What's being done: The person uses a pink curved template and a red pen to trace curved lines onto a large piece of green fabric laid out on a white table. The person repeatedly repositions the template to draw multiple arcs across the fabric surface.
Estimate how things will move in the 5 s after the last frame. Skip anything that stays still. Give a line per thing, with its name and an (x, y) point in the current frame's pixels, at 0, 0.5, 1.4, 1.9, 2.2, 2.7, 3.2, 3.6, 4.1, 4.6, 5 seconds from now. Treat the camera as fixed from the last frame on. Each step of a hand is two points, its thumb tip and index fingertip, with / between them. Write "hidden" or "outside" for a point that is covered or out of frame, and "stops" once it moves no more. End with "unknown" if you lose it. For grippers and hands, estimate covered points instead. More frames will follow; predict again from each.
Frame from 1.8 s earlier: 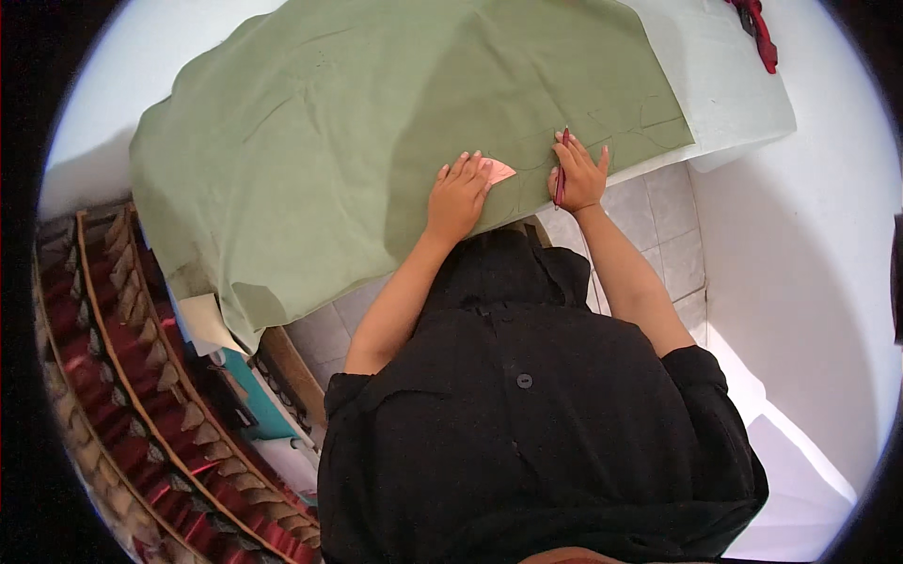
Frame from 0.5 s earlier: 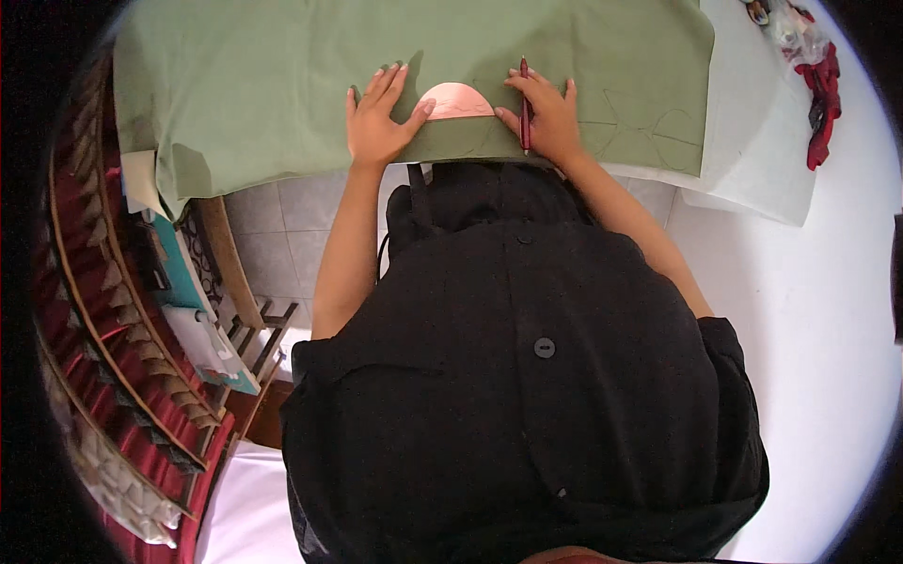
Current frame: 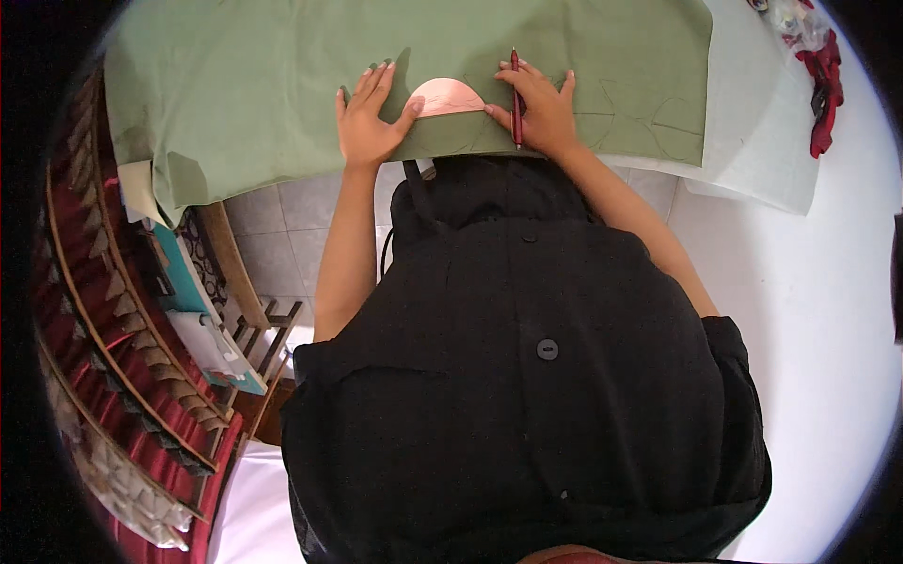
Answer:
red pen: (516, 100) (515, 96) (512, 95) (514, 97) (513, 96) (513, 95) (511, 95) (508, 93) (514, 96) (527, 91) (507, 116)
left hand: (422, 102)/(393, 65) (421, 103)/(392, 65) (396, 91)/(387, 68) (410, 114)/(409, 96) (410, 112)/(409, 96) (435, 131)/(449, 111) (452, 139)/(456, 108) (450, 138)/(454, 106) (416, 105)/(408, 74) (425, 97)/(424, 60) (424, 102)/(428, 75)

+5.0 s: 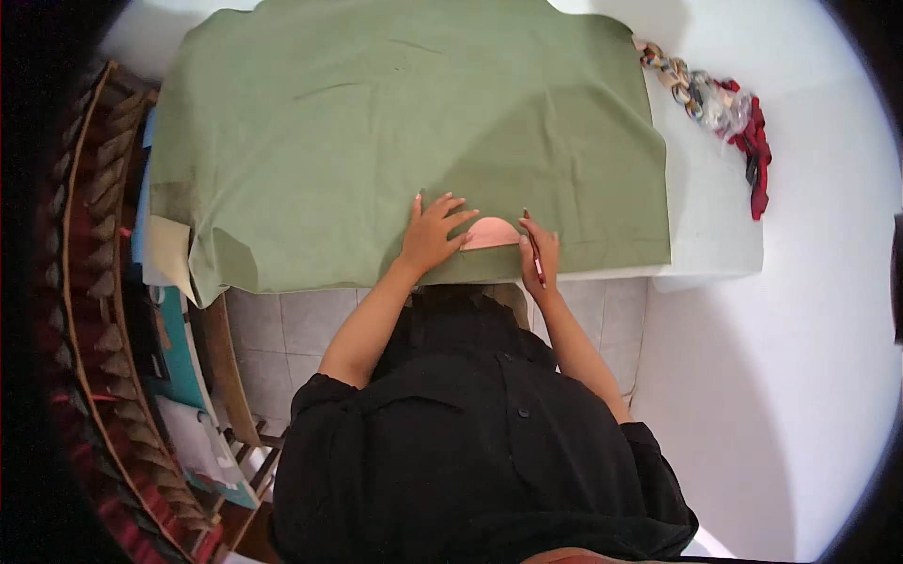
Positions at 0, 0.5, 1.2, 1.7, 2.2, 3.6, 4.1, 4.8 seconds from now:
red pen: (535, 248) (538, 232) (489, 214) (466, 205) (458, 208) (459, 210) (471, 198) (505, 192)
left hand: (470, 236)/(474, 213) (476, 257)/(483, 237) (508, 265)/(483, 240) (498, 256)/(472, 237) (494, 257)/(470, 240) (490, 255)/(469, 241) (487, 253)/(469, 243) (488, 246)/(472, 253)
right hand: (522, 239)/(523, 225) (520, 220)/(518, 215) (471, 223)/(472, 217) (456, 223)/(455, 219) (451, 224)/(448, 222) (452, 228)/(450, 224) (463, 214)/(463, 212) (493, 206)/(493, 203)

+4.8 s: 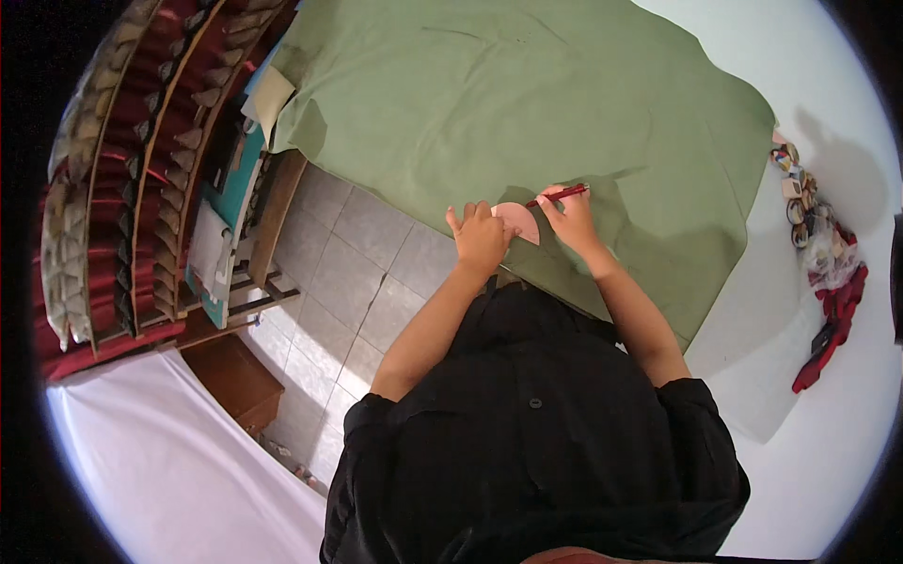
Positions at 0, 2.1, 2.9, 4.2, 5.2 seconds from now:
red pen: (557, 195) (567, 263) (545, 263) (493, 260) (481, 262)
left hand: (515, 233)/(498, 231) (506, 227)/(492, 230) (501, 212)/(488, 200) (505, 206)/(515, 183) (502, 203)/(511, 183)
right hand: (538, 200)/(542, 198) (550, 258)/(553, 255) (540, 259)/(537, 243) (480, 241)/(488, 240) (475, 240)/(481, 245)

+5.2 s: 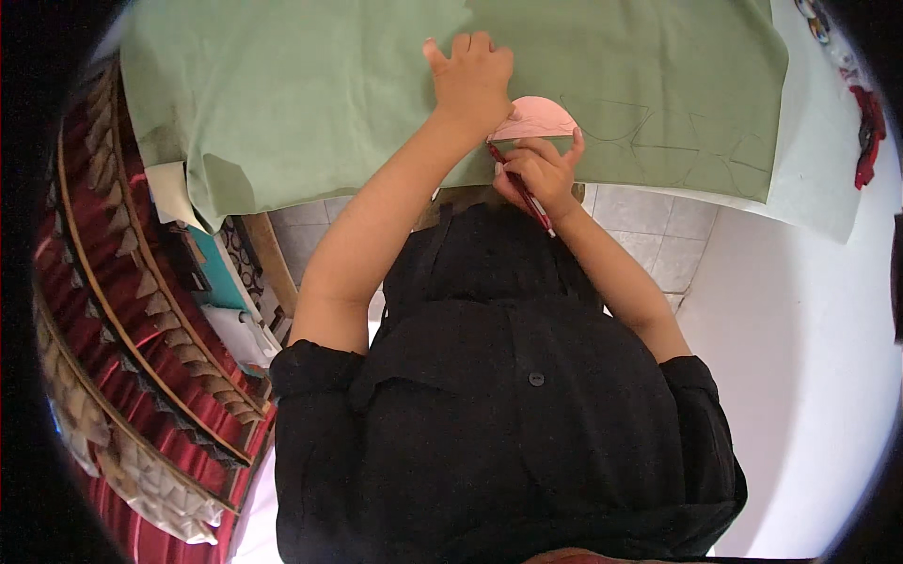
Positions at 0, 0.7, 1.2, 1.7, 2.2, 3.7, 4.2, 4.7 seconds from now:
pink semicircle template: (535, 118) (540, 119) (536, 119) (534, 118) (533, 118) (461, 171) (471, 144) (496, 158)
red pen: (522, 189) (553, 182) (600, 179) (623, 183) (620, 178) (569, 149) (564, 125) (565, 123)
left hand: (501, 104)/(499, 77) (502, 105)/(504, 77) (498, 102)/(500, 78) (499, 107)/(499, 76) (502, 115)/(506, 95) (453, 161)/(455, 155) (456, 127)/(455, 119) (495, 168)/(494, 140)
right hand: (498, 166)/(511, 170) (527, 159)/(537, 159) (573, 151)/(584, 152) (599, 152)/(610, 154) (599, 153)/(610, 149) (557, 134)/(560, 116) (553, 116)/(565, 98) (555, 117)/(567, 97)

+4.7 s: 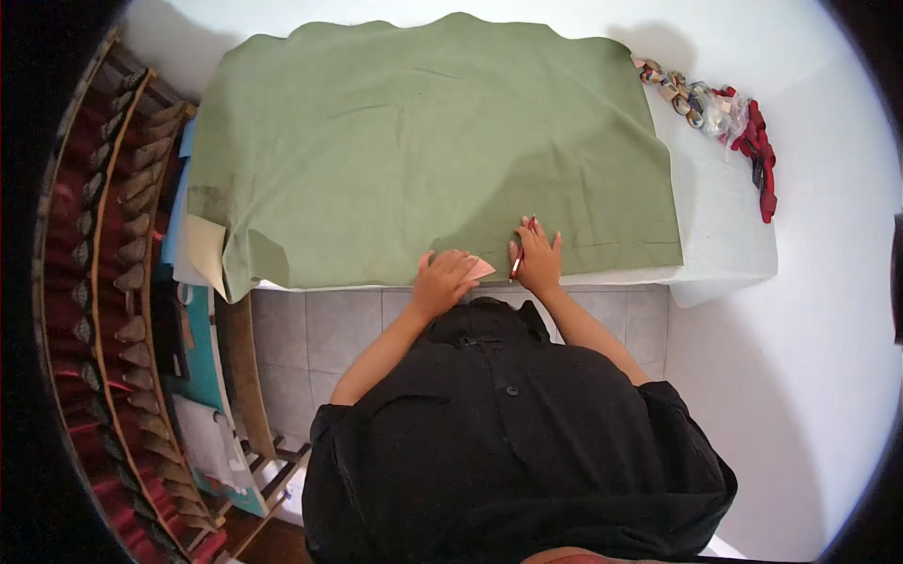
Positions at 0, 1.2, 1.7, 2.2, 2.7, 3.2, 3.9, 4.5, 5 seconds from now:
red pen: (521, 250) (523, 250) (530, 251) (530, 228) (540, 227) (637, 171) (628, 107) (642, 79) (642, 70)
large green fabric: (435, 148) (435, 148) (435, 148) (435, 148) (414, 146) (475, 122) (494, 123) (528, 90) (493, 118)
right hand: (514, 246)/(521, 231) (514, 245)/(521, 229) (517, 247)/(523, 228) (516, 222)/(532, 198) (529, 221)/(543, 198) (630, 167)/(645, 155) (623, 111)/(632, 101) (646, 75)/(645, 72) (642, 72)/(645, 64)

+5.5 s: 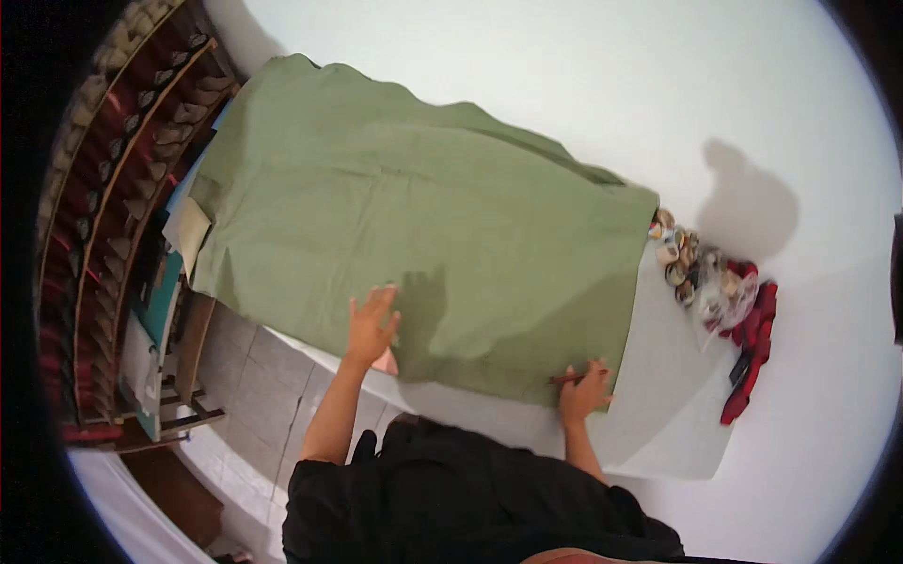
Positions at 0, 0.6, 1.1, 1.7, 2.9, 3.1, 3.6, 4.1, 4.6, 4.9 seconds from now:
red pen: (576, 376) (612, 394) (645, 399) (482, 363) (439, 378) (443, 377) (437, 377) (439, 378) (451, 383) (443, 387)
large green fabric: (426, 237) (391, 259) (376, 272) (372, 289) stops
left hand: (398, 318)/(395, 288) (335, 354)/(341, 335) (348, 366)/(354, 359) (397, 367)/(405, 344) (382, 349)/(382, 322) (378, 347)/(374, 316) (386, 358)/(382, 325) (388, 358)/(395, 346) stops
right hand: (567, 369)/(592, 362) (614, 395)/(624, 393) (646, 400)/(653, 394) (481, 352)/(491, 341) (434, 369)/(435, 354) (437, 367)/(441, 354) (428, 372)/(435, 357) (433, 372)/(436, 358) (443, 375)/(443, 361) (436, 379)/(436, 366)

